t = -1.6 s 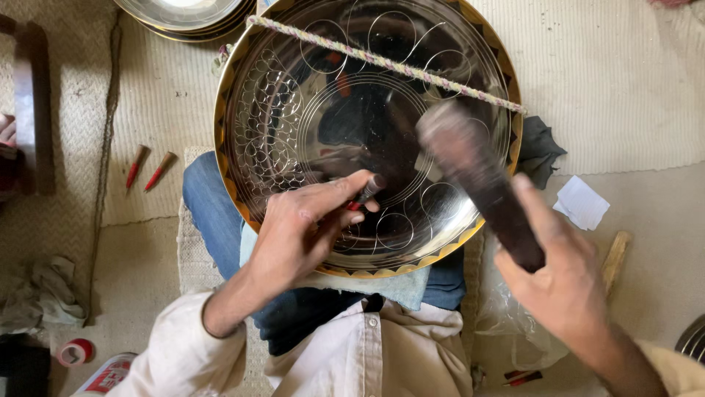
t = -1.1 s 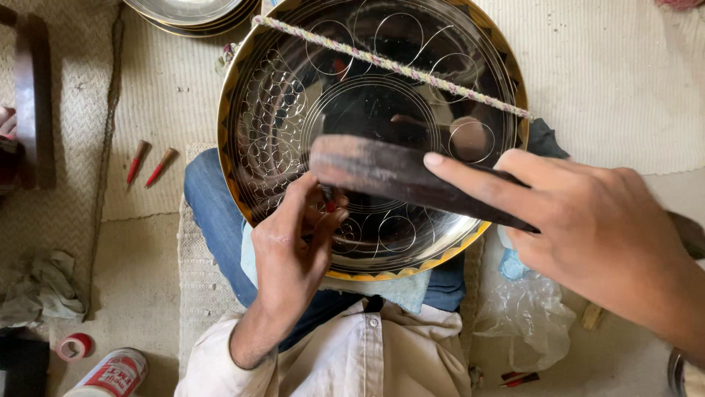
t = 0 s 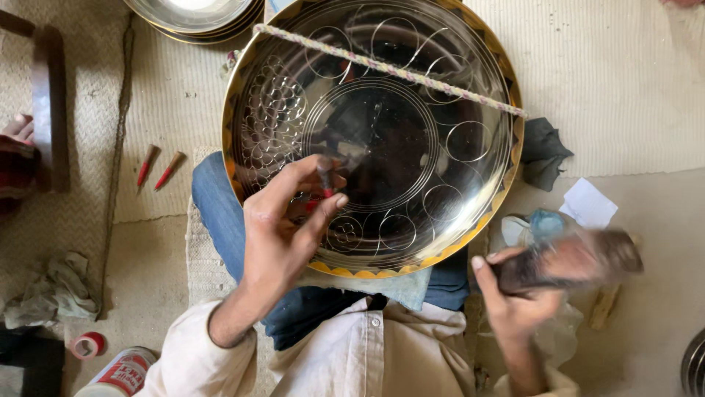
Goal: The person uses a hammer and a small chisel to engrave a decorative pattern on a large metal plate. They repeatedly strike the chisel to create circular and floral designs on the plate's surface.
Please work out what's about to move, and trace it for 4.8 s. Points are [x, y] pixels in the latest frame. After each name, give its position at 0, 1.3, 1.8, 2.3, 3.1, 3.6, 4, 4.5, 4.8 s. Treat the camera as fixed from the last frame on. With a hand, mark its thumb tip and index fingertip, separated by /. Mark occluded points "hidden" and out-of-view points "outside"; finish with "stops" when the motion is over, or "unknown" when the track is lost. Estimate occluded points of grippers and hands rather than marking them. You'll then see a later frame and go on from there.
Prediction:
dark wooden mallet stick: [562, 265] [595, 238] [466, 185] [518, 226] [499, 271] [567, 269] [516, 187] [451, 165] [466, 204]
small chisel with red band: [327, 185] [400, 196] [379, 183] [402, 204] [404, 234] [404, 214] [385, 190] [351, 184] [378, 196]
left hand: [342, 199]/[331, 160] [384, 207]/[422, 174] [379, 201]/[391, 155] [389, 216]/[426, 187] [388, 230]/[444, 232] [373, 215]/[434, 201] [373, 199]/[402, 165] [359, 198]/[353, 152] [364, 200]/[393, 171]
right hand: [480, 258]/[507, 253] [501, 278]/[585, 246] [520, 240]/[533, 170] [487, 283]/[529, 233] [460, 293]/[514, 280] [487, 289]/[575, 281] [495, 261]/[532, 196] [517, 216]/[487, 148] [511, 260]/[531, 191]

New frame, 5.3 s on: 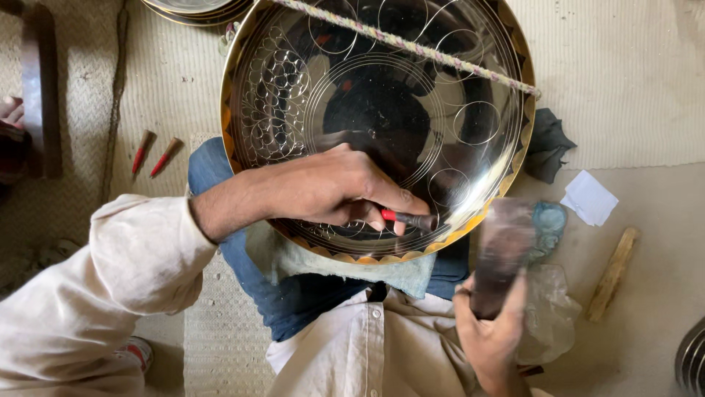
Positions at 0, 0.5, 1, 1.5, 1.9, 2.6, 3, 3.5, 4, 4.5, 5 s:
dark wooden mallet stick: [501, 259] [466, 262] [548, 225] [452, 163] [426, 143] [466, 218] [451, 263] [491, 211] [443, 167] [408, 153] [407, 104]
small chisel with red band: [401, 217] [397, 217] [392, 191] [351, 170] [328, 171] [382, 200] [385, 234] [368, 182] [346, 174] [313, 179] [316, 181]
left hand: [378, 224]/[431, 208] [367, 209]/[421, 210] [371, 200]/[414, 175] [351, 183]/[360, 141] [343, 184]/[323, 141] [362, 208]/[404, 184] [351, 231]/[415, 226] [344, 195]/[382, 163] [344, 188]/[353, 144] [331, 185]/[308, 160] [334, 191]/[310, 159]
right hand: [462, 289]/[516, 260] [458, 285]/[498, 269] [495, 268]/[562, 236] [506, 220]/[497, 152] [516, 182]/[456, 123] [477, 273]/[508, 218] [456, 294]/[494, 266] [490, 259]/[527, 222] [505, 223]/[482, 154] [518, 185]/[431, 128] [487, 176]/[455, 80]

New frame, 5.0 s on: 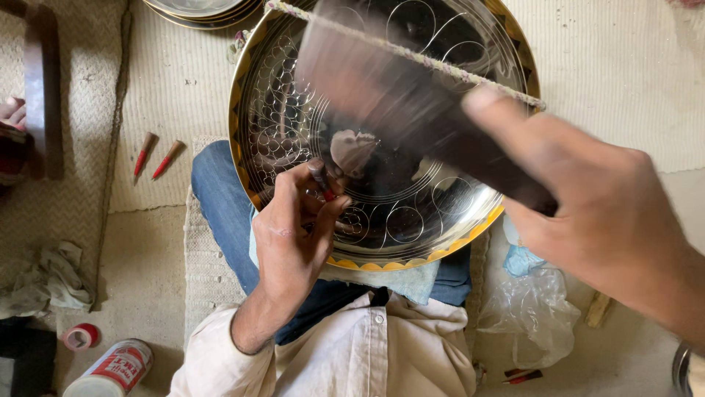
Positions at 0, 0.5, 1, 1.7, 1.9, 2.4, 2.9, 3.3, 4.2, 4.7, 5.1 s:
dark wooden mallet stick: [424, 116] [450, 171] [509, 190] [449, 276] [521, 332] [558, 343] [465, 285] [506, 250] [482, 163] [468, 267] [499, 291]
small chisel with red band: [325, 189] [352, 186] [383, 197] [391, 254] [408, 227] [398, 243] [398, 245] [350, 179] [371, 194] [398, 239] [407, 244]
left hand: [343, 198]/[319, 167] [352, 202]/[357, 154] [349, 214]/[398, 179] [365, 244]/[423, 256] [366, 228]/[433, 224] [369, 241]/[431, 240] [375, 253]/[427, 243] [357, 206]/[353, 165] [354, 217]/[381, 171] [350, 239]/[422, 227] [359, 235]/[438, 239]
right hand: [502, 191]/[477, 96] [522, 214]/[482, 148] [503, 268]/[519, 192] [451, 298]/[480, 284] [456, 294]/[473, 295] [467, 321]/[550, 318] [443, 310]/[490, 293] [461, 287]/[514, 252] [505, 245]/[503, 164] [469, 309]/[504, 274] [459, 318]/[521, 295]

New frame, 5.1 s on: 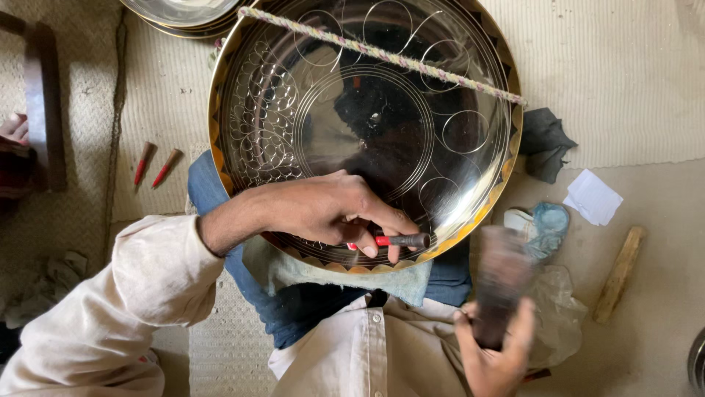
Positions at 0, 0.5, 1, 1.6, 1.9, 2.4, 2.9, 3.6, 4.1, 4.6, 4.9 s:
dark wooden mallet stick: [499, 287] [464, 264] [477, 220] [430, 150] [394, 167] [438, 140] [466, 237] [491, 281] [534, 226] [444, 163] [517, 72]
small chisel with red band: [394, 240] [390, 234] [381, 208] [313, 200] [318, 201] [344, 193] [386, 219] [399, 242] [388, 204] [333, 189] [333, 194]
left hand: [348, 233]/[425, 234] [349, 234]/[420, 220] [346, 221]/[394, 184] [332, 209]/[301, 184] [334, 209]/[303, 185] [350, 213]/[344, 172] [348, 227]/[406, 199] [365, 237]/[425, 237] [352, 221]/[403, 188] [351, 206]/[331, 175] [352, 206]/[327, 176]
right hand: [459, 315]/[521, 290] [466, 306]/[501, 268] [492, 274]/[524, 215] [507, 196]/[467, 137] [493, 187]/[409, 129] [506, 202]/[459, 130] [492, 286]/[516, 226] [479, 306]/[557, 284] [502, 275]/[542, 229] [511, 204]/[480, 144] [512, 180]/[522, 71]

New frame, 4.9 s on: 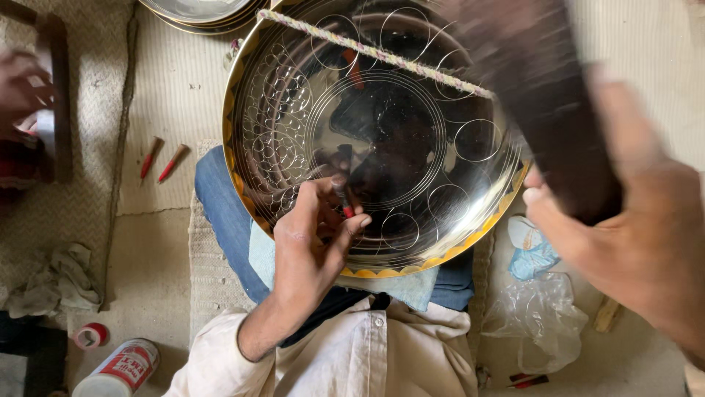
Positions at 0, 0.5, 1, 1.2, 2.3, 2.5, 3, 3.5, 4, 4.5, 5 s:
dark wooden mallet stick: [545, 94] [512, 174] [515, 263] [559, 306] [461, 172] [449, 164] [487, 156] [544, 270] [474, 270] [476, 283] [472, 291]
small chisel with red band: [345, 203] [388, 205] [421, 236] [419, 249] [372, 194] [364, 196] [349, 188] [410, 229] [412, 245] [417, 255] [411, 266]
left hand: [364, 215]/[339, 184] [371, 223]/[398, 180] [404, 242]/[452, 226] [395, 250]/[449, 249] [366, 214]/[377, 169] [368, 209]/[362, 168] [367, 203]/[355, 169] [388, 229]/[439, 214] [383, 239]/[445, 238] [396, 260]/[444, 268] [389, 265]/[442, 275]
right hand: [531, 199]/[554, 95] [536, 246]/[555, 154] [481, 296]/[539, 262] [487, 311]/[565, 303] [519, 225]/[499, 155] [523, 211]/[482, 143] [516, 237]/[516, 133] [486, 309]/[539, 281] [478, 299]/[515, 293] [462, 299]/[499, 297] [481, 301]/[509, 307]

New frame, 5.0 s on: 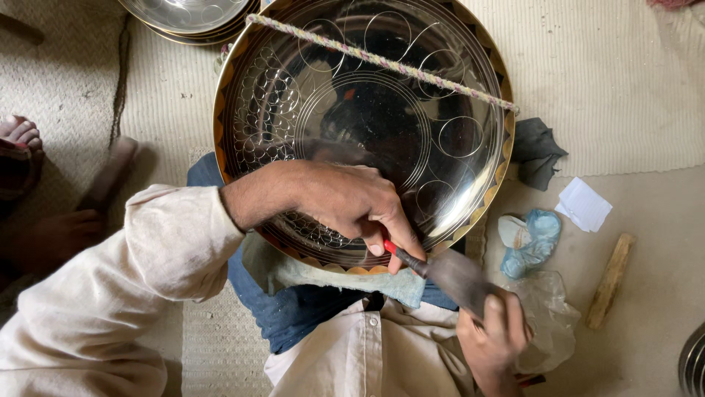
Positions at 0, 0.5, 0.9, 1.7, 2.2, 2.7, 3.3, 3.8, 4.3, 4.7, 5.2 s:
dark wooden mallet stick: [463, 285] [494, 234] [468, 173] [471, 264] [481, 252] [479, 151] [447, 177] [433, 168] [387, 136] [393, 116] [384, 123]
small chisel with red band: [401, 255] [393, 207] [367, 186] [399, 226] [394, 219] [356, 180] [336, 197] [333, 195] [309, 201] stops
left hand: [379, 254]/[430, 262] [360, 212]/[415, 192] [364, 199]/[377, 158] [375, 223]/[431, 214] [355, 216]/[418, 207] [355, 195]/[361, 154] [338, 217]/[335, 174] [336, 216]/[329, 172] [324, 214]/[299, 184] [326, 214]/[291, 191] [330, 215]/[301, 187]
right hand: [472, 295]/[499, 297] [486, 279]/[524, 243] [504, 239]/[505, 168] [473, 291]/[504, 267] [482, 285]/[519, 255] [497, 219]/[505, 150] [481, 227]/[475, 154] [493, 216]/[455, 152] [472, 189]/[403, 122] [471, 162]/[415, 86] [461, 176]/[390, 113]

